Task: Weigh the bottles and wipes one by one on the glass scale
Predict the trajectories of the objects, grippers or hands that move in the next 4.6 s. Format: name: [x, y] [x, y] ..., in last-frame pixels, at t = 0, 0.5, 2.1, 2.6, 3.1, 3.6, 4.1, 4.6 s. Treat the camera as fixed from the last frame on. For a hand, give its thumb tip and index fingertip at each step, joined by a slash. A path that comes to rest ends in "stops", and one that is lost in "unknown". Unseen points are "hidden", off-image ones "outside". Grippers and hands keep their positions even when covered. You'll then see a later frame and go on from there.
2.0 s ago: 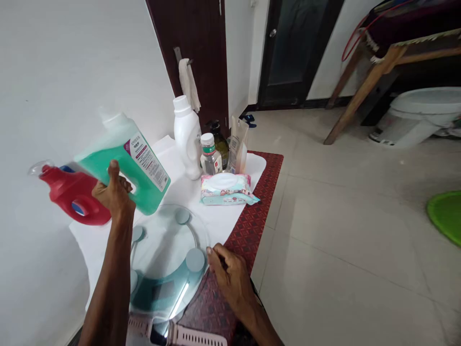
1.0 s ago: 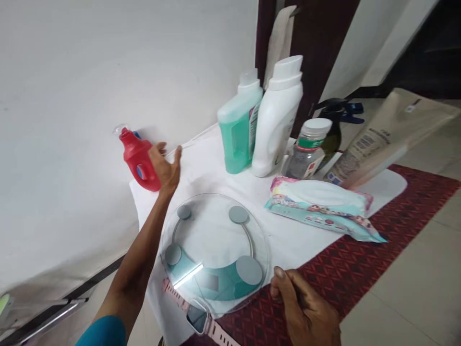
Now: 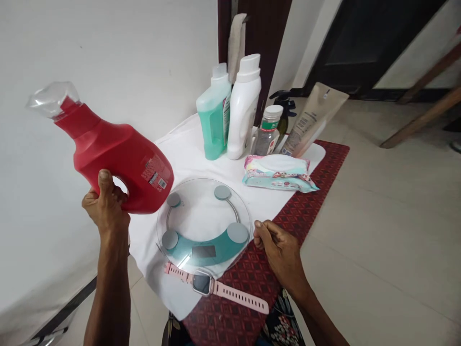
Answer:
red detergent bottle: [119, 161] [177, 198] [190, 121] stops
blue oil bottle: [114, 154] [114, 154] [114, 154] [114, 154] [118, 152] [111, 164] [190, 191] [196, 192]
left hand: [106, 166]/[107, 197] [167, 207]/[163, 233] [173, 116]/[180, 135] [163, 129]/[158, 134] [123, 154]/[114, 156] [119, 168]/[108, 168] [197, 210]/[182, 200] [208, 222]/[182, 197]

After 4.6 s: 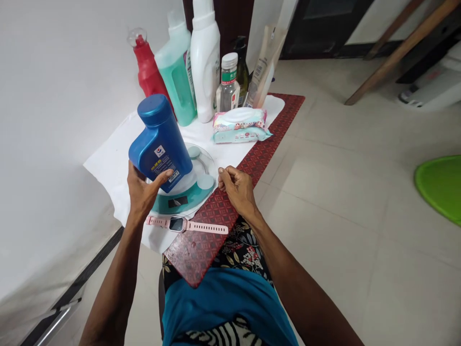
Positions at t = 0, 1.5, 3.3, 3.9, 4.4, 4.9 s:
blue oil bottle: [161, 147] [194, 102] stops
pack of wet wipes: [241, 126] [241, 126] [175, 163] [166, 172] [117, 146] [109, 136]
left hand: [172, 169]/[150, 156] [193, 113]/[186, 105] [181, 177]/[167, 151] [166, 190]/[145, 162] [124, 161]/[107, 158] [112, 144]/[96, 140]

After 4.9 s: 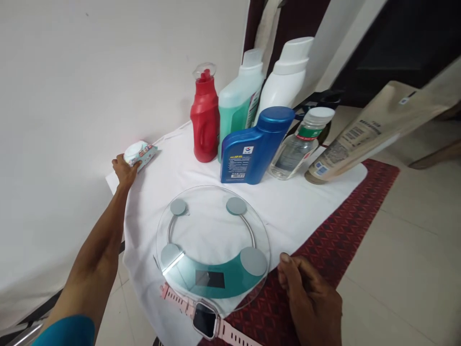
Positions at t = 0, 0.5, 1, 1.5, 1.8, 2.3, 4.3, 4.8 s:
blue oil bottle: [252, 149] [252, 149] [245, 148] [190, 139] [193, 178] [136, 145] stops
pack of wet wipes: [140, 156] [138, 166] stops
pink smartwatch: [205, 319] [205, 319] [205, 319] [205, 319] [205, 319] [200, 318] [257, 327] outside
left hand: [140, 163]/[125, 155] [207, 166]/[192, 149] [259, 158]/[236, 145] [215, 204]/[185, 168] [204, 233]/[179, 202] [164, 236]/[153, 213] [143, 160]/[117, 159] [196, 154]/[177, 144]
right hand: [281, 254]/[287, 286] [285, 256]/[288, 286] [294, 259]/[293, 289] [291, 264]/[292, 291] outside/[234, 340] [214, 331]/[202, 330] outside/[215, 287] outside

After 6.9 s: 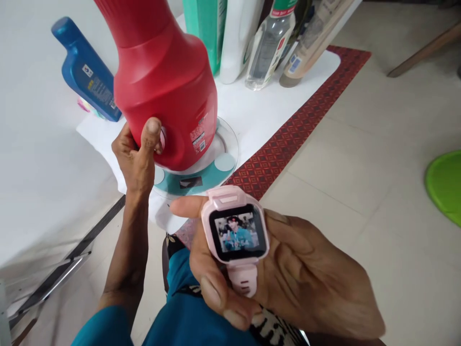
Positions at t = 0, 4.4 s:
green liquid jug: [205, 27] [148, 73]
red detergent bottle: [167, 91] outside
pink smartwatch: [236, 231] [209, 232]
left hand: [151, 115]/[153, 144] [118, 81]/[125, 125]
right hand: [252, 199]/[165, 206] [230, 219]/[180, 230]

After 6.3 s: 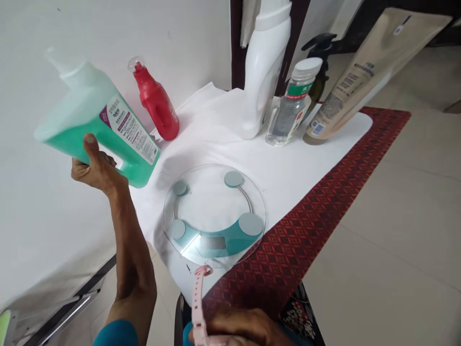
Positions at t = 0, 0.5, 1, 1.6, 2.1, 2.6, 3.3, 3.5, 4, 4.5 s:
green liquid jug: [104, 125] [137, 131] [139, 125] [136, 128] stops
pink smartwatch: hidden [178, 290] [205, 282] [217, 263] stops
white detergent bottle: [265, 69] [265, 69] [265, 69] [265, 69] [265, 69] [265, 69] [245, 74] [218, 57] [179, 158] [182, 159]
left hand: [87, 132]/[93, 162] [126, 128]/[130, 152] [120, 124]/[127, 142] [121, 130]/[118, 138] [158, 143]/[143, 135] [243, 113]/[222, 108] [238, 57]/[226, 92] [204, 54]/[193, 98] [164, 170]/[156, 194] [175, 197]/[173, 199]

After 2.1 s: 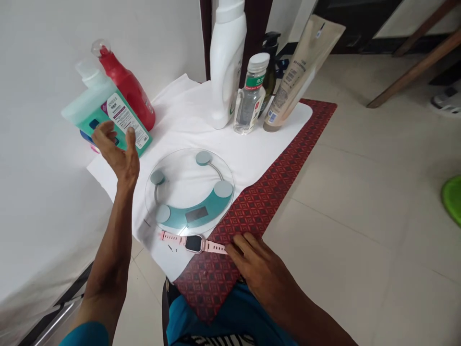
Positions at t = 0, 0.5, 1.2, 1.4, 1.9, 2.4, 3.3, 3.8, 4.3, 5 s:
white detergent bottle: [227, 63] [227, 63] [209, 66] [180, 48] [149, 144] [152, 144] [64, 166] [79, 148] [83, 150] [88, 152]
left hand: [131, 133]/[113, 125] [208, 102]/[191, 98] [200, 50]/[193, 83] [165, 43]/[160, 87] [133, 154]/[129, 179] [144, 176]/[146, 182] [55, 168]/[66, 188] [96, 150]/[100, 166] unknown
right hand: [243, 249]/[227, 251] [237, 240]/[241, 213] [261, 161]/[262, 174] [260, 161]/[261, 173] [257, 163]/[260, 172] [256, 164]/[258, 172] [258, 164]/[262, 174] [258, 164]/[263, 173] [256, 163]/[260, 172] [234, 113]/[256, 100]

